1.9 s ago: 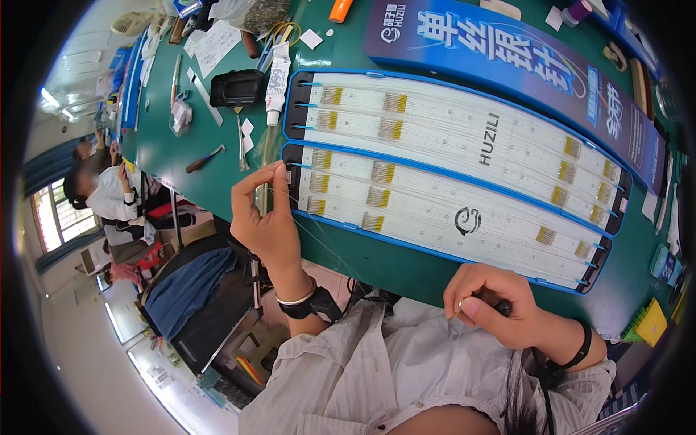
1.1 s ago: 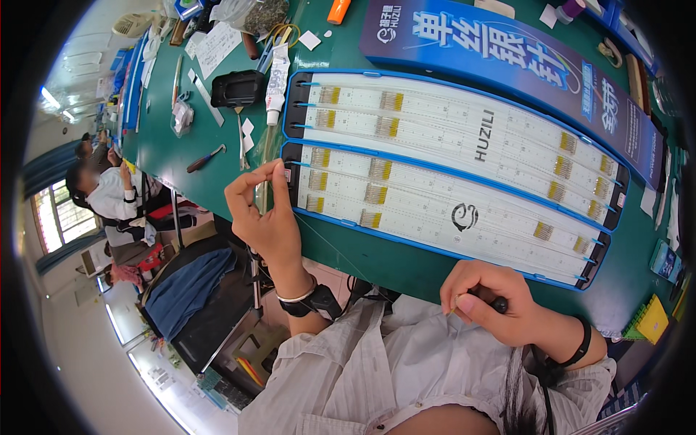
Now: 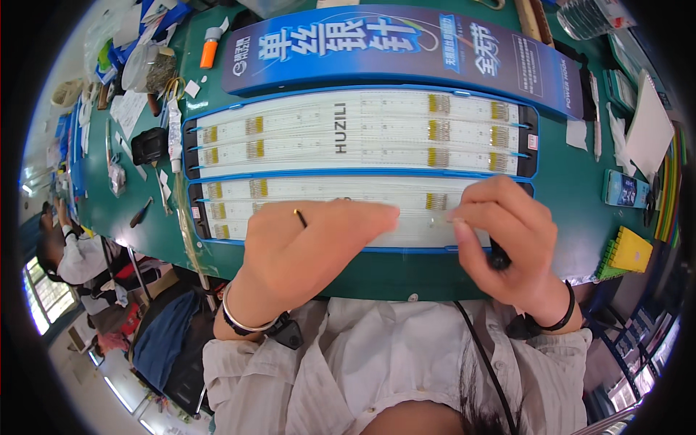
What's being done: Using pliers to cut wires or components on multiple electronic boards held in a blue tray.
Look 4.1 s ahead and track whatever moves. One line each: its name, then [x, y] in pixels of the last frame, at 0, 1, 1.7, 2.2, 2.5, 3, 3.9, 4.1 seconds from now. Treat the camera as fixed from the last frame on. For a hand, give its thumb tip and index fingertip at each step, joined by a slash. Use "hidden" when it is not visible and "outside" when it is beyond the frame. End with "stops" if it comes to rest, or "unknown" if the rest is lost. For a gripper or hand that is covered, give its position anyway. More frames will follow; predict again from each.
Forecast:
small black-handled pliers: [497, 254] [527, 203] [499, 207] [498, 208] [495, 206] [496, 205] [490, 204] [490, 203]
clear fishing line with hooks: [422, 219] [462, 204] [438, 198] [435, 199] [435, 197] [435, 195] [429, 193] [428, 194]
left hand: [373, 226]/[379, 220] [425, 213]/[426, 212] [419, 204]/[406, 209] [403, 221]/[420, 205] [402, 223]/[422, 199] [404, 224]/[421, 198] [396, 218]/[406, 199] [393, 215]/[401, 200]
right hand: [465, 225]/[465, 220] [515, 226]/[552, 175] [485, 226]/[525, 213] [488, 222]/[526, 215] [491, 219]/[521, 211] [494, 218]/[524, 210] [484, 221]/[517, 210] [486, 217]/[517, 208]

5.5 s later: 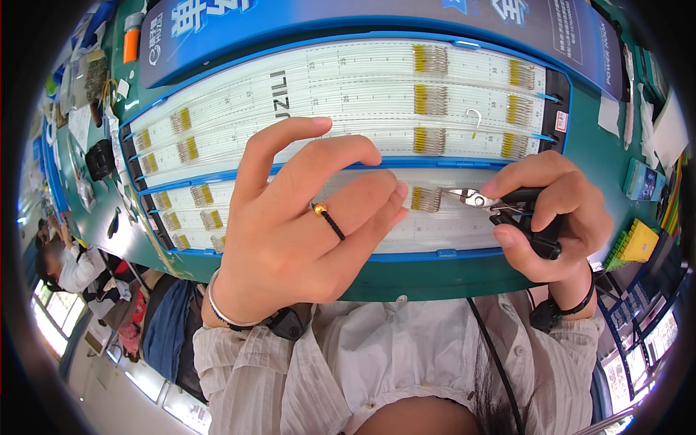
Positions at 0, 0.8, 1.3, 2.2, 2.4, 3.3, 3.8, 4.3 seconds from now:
small black-handled pliers: [505, 208] [572, 202] [581, 222] [573, 220] [574, 223] [567, 210] [564, 210] [558, 208]
clear fishing line with hooks: [420, 188] [451, 216] [505, 217] [500, 219] [500, 219] [504, 190] stops
left hand: [376, 209]/[392, 199] [416, 210]/[432, 209] [470, 212]/[490, 213] [460, 215]/[485, 212] [459, 211]/[482, 207] [443, 256]/[466, 196] [447, 256]/[468, 199] [450, 250]/[465, 191]
right hand: [491, 224]/[537, 222] [589, 205]/[599, 197] [590, 222]/[601, 214] [574, 225]/[595, 214] [576, 220]/[595, 214] [567, 217]/[589, 221] [564, 215]/[586, 220] [558, 216]/[583, 220]

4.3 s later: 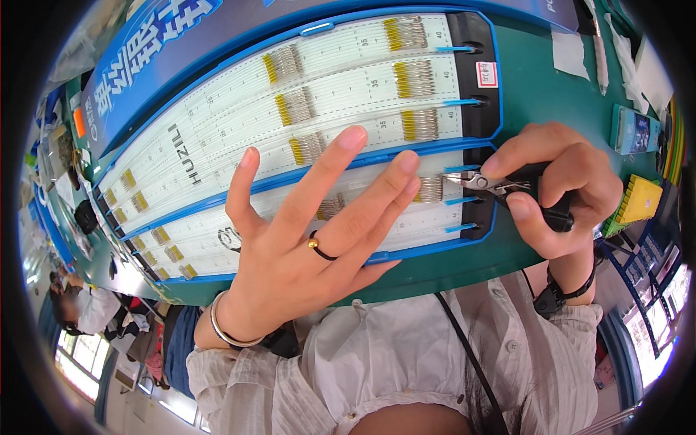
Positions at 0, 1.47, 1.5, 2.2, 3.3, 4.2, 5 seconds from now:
small black-handled pliers: [510, 187] [514, 208] [514, 208] [517, 202] [517, 195] [520, 192] [645, 244]
left hand: [393, 250]/[393, 185] [391, 252]/[392, 203] [391, 252]/[392, 204] unknown
right hand: [512, 197]/[548, 198] [516, 207]/[556, 211] [515, 207]/[555, 210] [520, 200]/[560, 206] [522, 193]/[560, 199] [518, 195]/[562, 189] [650, 235]/[654, 238]

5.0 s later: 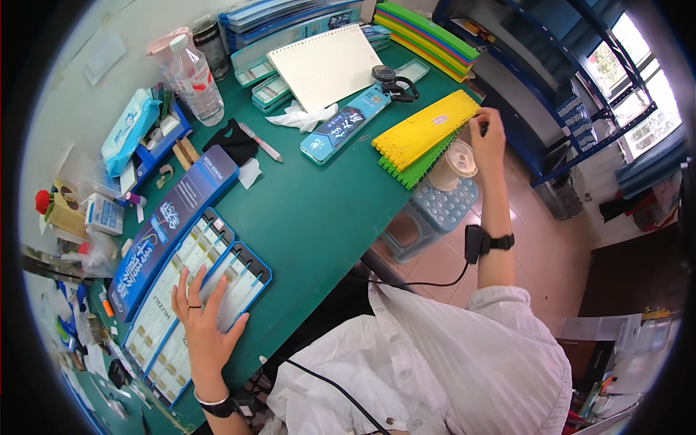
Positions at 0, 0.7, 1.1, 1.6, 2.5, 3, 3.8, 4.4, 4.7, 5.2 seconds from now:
small black-handled pliers: [483, 127] hidden hidden [600, 191] [204, 301] [232, 350] [231, 347] [232, 348] [232, 347] [235, 307]
clear fishing line with hooks: hidden hidden hidden hidden [196, 367] [206, 402] [206, 398] [208, 398] [207, 399] [204, 331]
left hand: [240, 318]/[223, 281] [240, 316]/[223, 280] [241, 317]/[224, 282] [270, 330]/[233, 268] [189, 408]/[189, 409] [175, 412]/[174, 414] [173, 410]/[173, 420] [174, 410]/[178, 420] [177, 406]/[177, 417] [191, 346]/[183, 349]
right hand: [476, 119]/[480, 114] [460, 132]/[459, 126] [464, 116]/[464, 116] [635, 168]/[615, 169] [182, 276]/[196, 287] [227, 363]/[235, 365] [229, 361]/[234, 364] [229, 362]/[234, 364] [231, 364]/[234, 366] [225, 313]/[218, 310]

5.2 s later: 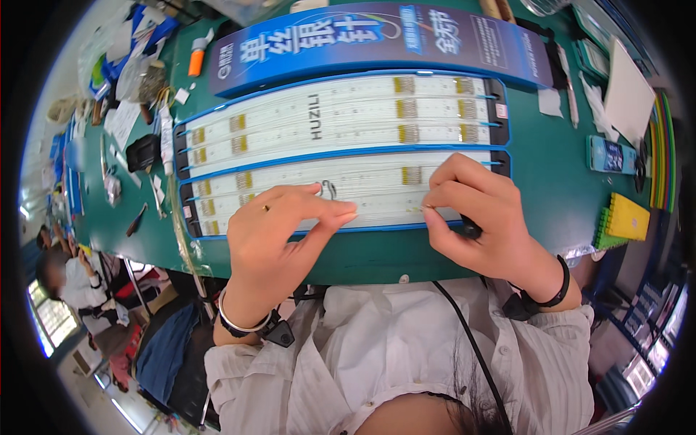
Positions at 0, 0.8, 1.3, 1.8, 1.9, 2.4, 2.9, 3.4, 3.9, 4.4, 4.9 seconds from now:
small black-handled pliers: [470, 227] [498, 211] [481, 206] [473, 218] [470, 216] [466, 218] [468, 219] [470, 218] [463, 218] [461, 220] [498, 201]
clear fishing line with hooks: [389, 212] [420, 209] [423, 208] [413, 216] [412, 214] [419, 224] [422, 225] [425, 223] [409, 217] stops
left hand: [337, 210]/[326, 212] [399, 204]/[379, 202] [399, 204]/[375, 208] [380, 254]/[377, 222] [378, 261]/[382, 224] [399, 273]/[397, 224] [401, 266]/[401, 223] [400, 261]/[403, 222] [367, 238]/[389, 221] [368, 242]/[386, 223] [377, 240]/[390, 223]
right hand: [435, 212]/[438, 206] [469, 247]/[517, 182] [471, 228]/[506, 198] [468, 229]/[499, 215] [467, 229]/[497, 213] [470, 231]/[496, 215] [472, 229]/[497, 218] [470, 229]/[496, 220] [459, 237]/[487, 221] [463, 233]/[487, 224] [500, 222]/[517, 199]

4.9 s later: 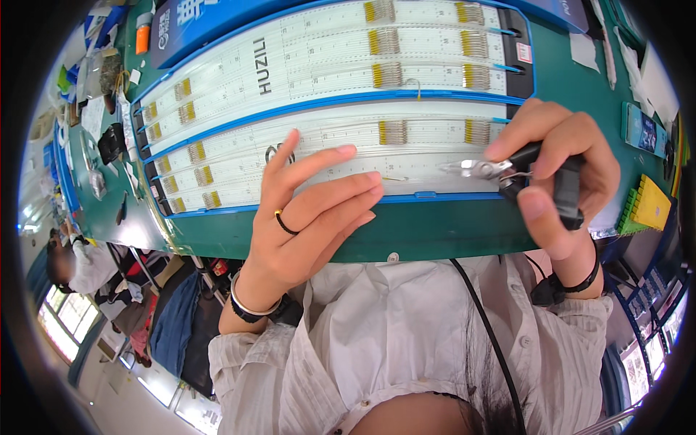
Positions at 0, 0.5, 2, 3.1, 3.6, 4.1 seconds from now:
small black-handled pliers: [517, 174] [561, 197] [545, 185] [541, 189] stops
clear fishing line with hooks: [389, 178] [431, 174] [466, 175] [474, 181] [474, 181] [465, 180]
left hand: [357, 209]/[369, 191] [407, 176]/[403, 185] [393, 192]/[437, 175] unknown
right hand: [517, 208]/[544, 174] [559, 201]/[576, 190] [534, 210]/[569, 192] [537, 213]/[567, 197] [542, 204]/[567, 196] [535, 206]/[561, 199]

